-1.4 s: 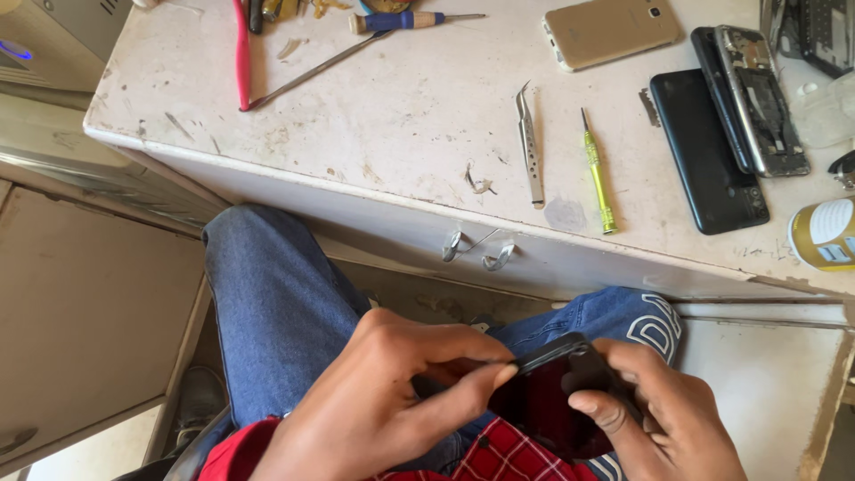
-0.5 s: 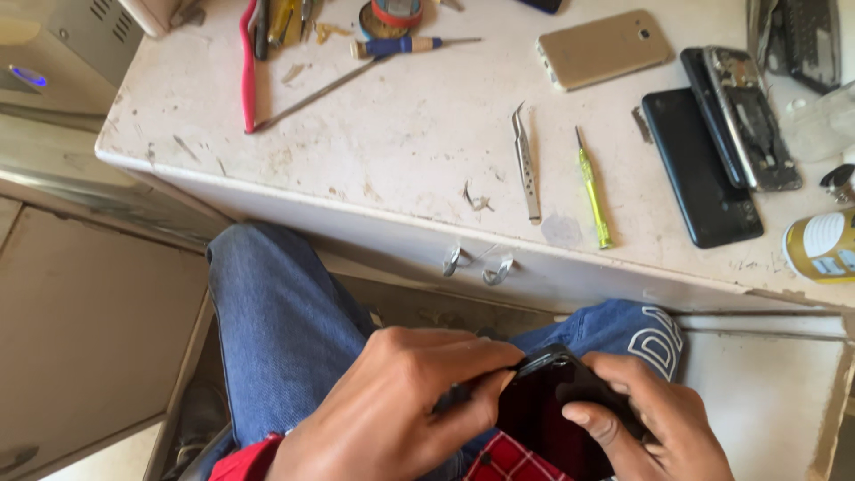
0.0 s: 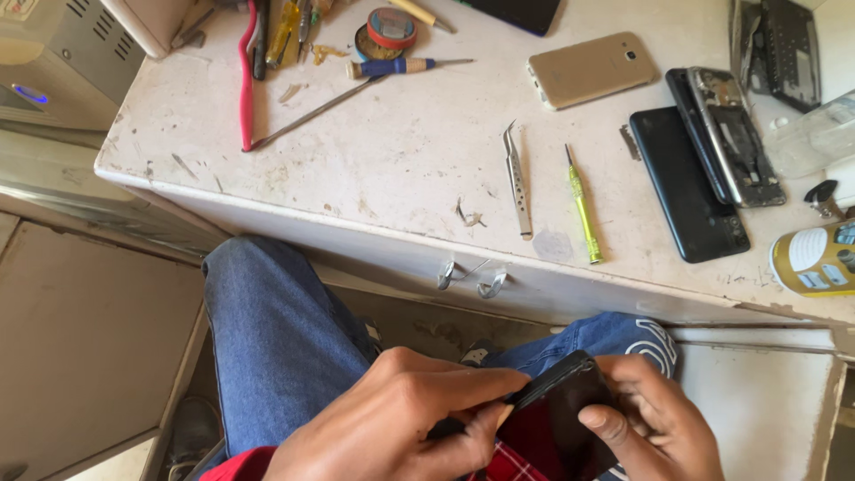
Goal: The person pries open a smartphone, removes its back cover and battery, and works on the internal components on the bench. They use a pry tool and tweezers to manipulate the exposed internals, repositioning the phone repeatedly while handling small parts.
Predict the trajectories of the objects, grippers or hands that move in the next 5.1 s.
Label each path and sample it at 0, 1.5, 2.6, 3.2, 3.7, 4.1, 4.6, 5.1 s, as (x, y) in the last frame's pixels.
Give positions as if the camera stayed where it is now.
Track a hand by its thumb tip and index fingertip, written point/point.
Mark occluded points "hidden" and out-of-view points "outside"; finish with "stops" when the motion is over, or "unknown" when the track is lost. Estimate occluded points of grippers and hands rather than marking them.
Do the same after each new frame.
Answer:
black smartphone: (550, 421) (529, 373) (514, 228) (562, 193) (571, 185) (560, 172) (563, 169) (579, 177)
phone back cover with cartoon print: hidden hidden hidden hidden hidden hidden (554, 167) (567, 155)
left hand: (493, 421)/(515, 383) (486, 326)/(502, 309) (453, 170)/(473, 164) (511, 250)/(512, 208) (511, 252)/(523, 212) (516, 265)/(512, 205) (518, 261)/(509, 209) (529, 266)/(522, 200)
right hand: (589, 409)/(583, 374) (559, 335)/(548, 318) (523, 174)/(529, 138) (602, 144)/(620, 116) (619, 147)/(608, 142) (533, 193)/(557, 152) (550, 193)/(559, 149) (581, 180)/(544, 172)

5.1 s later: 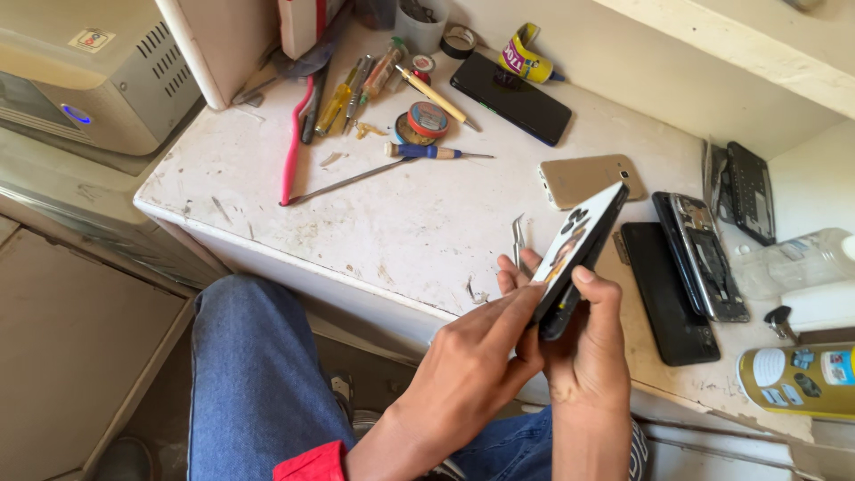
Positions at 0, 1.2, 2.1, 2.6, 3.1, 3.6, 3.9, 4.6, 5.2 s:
black smartphone: (584, 267) (593, 303) (577, 310) (571, 306) (562, 290) (562, 280) (620, 317) (702, 378) (524, 322)
phone back cover with cartoon print: (574, 246) (583, 269) (576, 268) (573, 267) (564, 254) (521, 215) (440, 178) (416, 194) (416, 194)
left hand: (533, 345)/(534, 281) (507, 330)/(527, 287) (491, 332)/(505, 286) (495, 332)/(503, 290) (488, 324)/(496, 284) (460, 281)/(457, 268) (410, 246)/(414, 239) (391, 229)/(327, 194) (503, 363)/(506, 300)
right hand: (585, 270)/(547, 255) (605, 285)/(579, 245) (586, 299)/(563, 255) (575, 297)/(558, 250) (569, 289)/(547, 251) (558, 306)/(554, 257) (635, 339)/(607, 276) (778, 427)/(694, 330) (518, 358)/(536, 302)

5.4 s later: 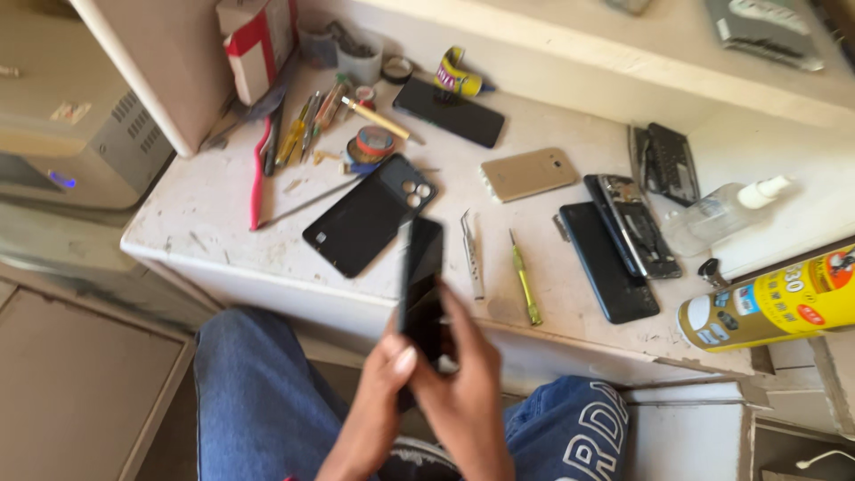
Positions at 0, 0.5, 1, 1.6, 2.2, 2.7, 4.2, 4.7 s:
black smartphone: (419, 305) (390, 231) (399, 204) (406, 203) (408, 207) (265, 255) (319, 323) (366, 316)
phone back cover with cartoon print: (369, 214) (369, 214) (369, 214) (369, 214) (369, 214) (369, 214) (488, 144) (565, 118)
left hand: (410, 343)/(428, 306) (393, 261)/(409, 223) (404, 222)/(409, 192) (415, 221)/(417, 188) (416, 225)/(421, 199) (244, 293)/(274, 238) (315, 362)/(321, 306) (358, 352)/(372, 297)
right hand: (400, 343)/(436, 282) (464, 266)/(486, 263) (465, 258)/(483, 257) (474, 244)/(484, 240) (474, 252)/(486, 249) (417, 224)/(425, 218) (490, 182)/(488, 176) (568, 155)/(567, 120)

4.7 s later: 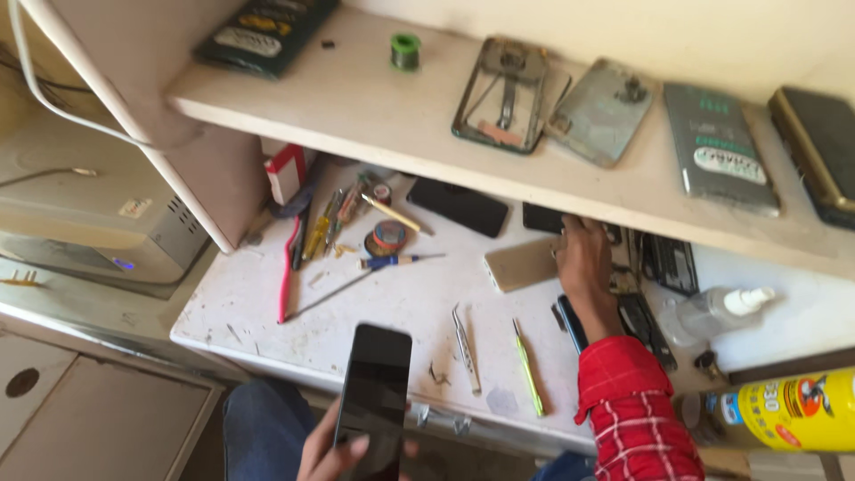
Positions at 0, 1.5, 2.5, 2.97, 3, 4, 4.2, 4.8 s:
black smartphone: (373, 405) (429, 306) (443, 313) (443, 317) (443, 317) (439, 341) (439, 349) (440, 349)
green precision screwdriver: (528, 369) (528, 369) (550, 329) (572, 346) (575, 345) (494, 268) (492, 270) (487, 261)
left hand: (363, 444)/(379, 382) (446, 344)/(433, 304) (450, 349)/(436, 293) (451, 354)/(429, 283) (451, 354)/(428, 282) (481, 295)/(469, 271) stops
right hand: (566, 243)/(564, 214) (478, 337)/(492, 342) (535, 349)/(550, 342) (592, 365)/(603, 366) (596, 363)/(606, 364) (533, 286)/(542, 279) (535, 291)/(542, 284) (524, 283)/(535, 273)

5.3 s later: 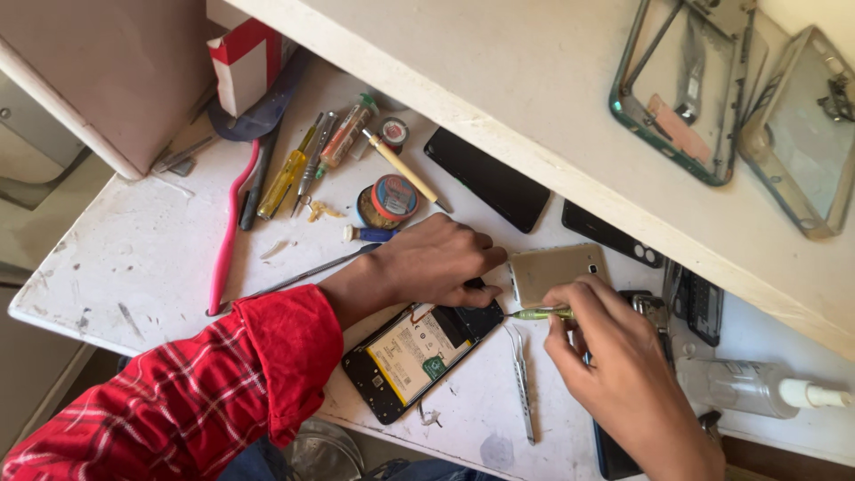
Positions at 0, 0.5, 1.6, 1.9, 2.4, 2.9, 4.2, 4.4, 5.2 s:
black smartphone: (422, 351) (422, 350) (419, 350) (418, 351) (420, 346) (423, 332) stops
left hand: (493, 298)/(487, 261) (494, 296)/(486, 260) (493, 295)/(485, 261) (490, 294)/(486, 259) (489, 279)/(483, 264) (406, 325)/(406, 290) (401, 416)/(342, 336) (397, 411)/(342, 335) (396, 408)/(341, 332)
right hand: (548, 320)/(557, 304) (550, 322)/(552, 303) (550, 324)/(551, 306) (552, 311)/(552, 288) (548, 318)/(568, 307) (540, 303)/(556, 305) (533, 309)/(551, 299) (529, 315)/(552, 301) (536, 310)/(547, 293)

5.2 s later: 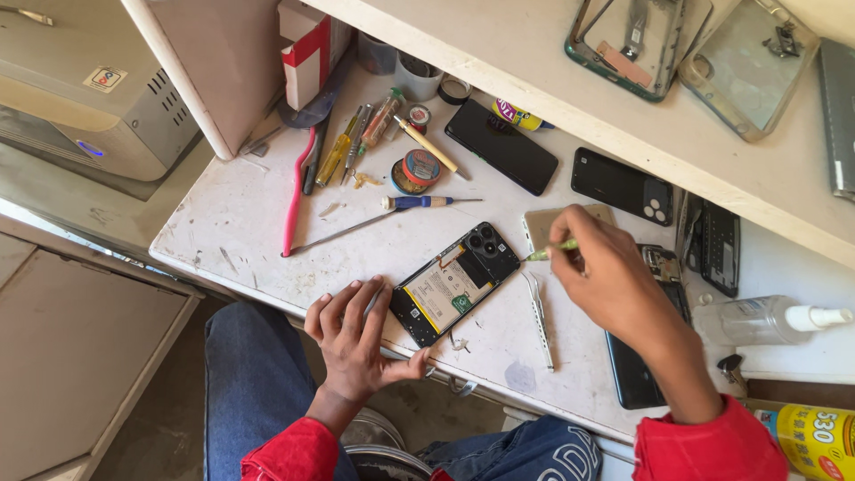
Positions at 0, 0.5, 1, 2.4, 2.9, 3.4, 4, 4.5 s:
green precision screwdriver: (550, 251) (555, 254) (561, 251) (552, 253) (551, 252) (531, 242) (546, 243) (543, 240)
left hand: (433, 350)/(385, 287) (434, 353)/(383, 289) (434, 358)/(381, 287) (429, 372)/(375, 305) (430, 368)/(376, 302) (433, 364)/(379, 295) (432, 355)/(381, 288) (433, 354)/(381, 289)
right hand: (545, 251)/(554, 237) (543, 255)/(559, 239) (549, 260)/(562, 249) (553, 271)/(561, 249) (541, 257)/(556, 246) (533, 240)/(549, 231) stops

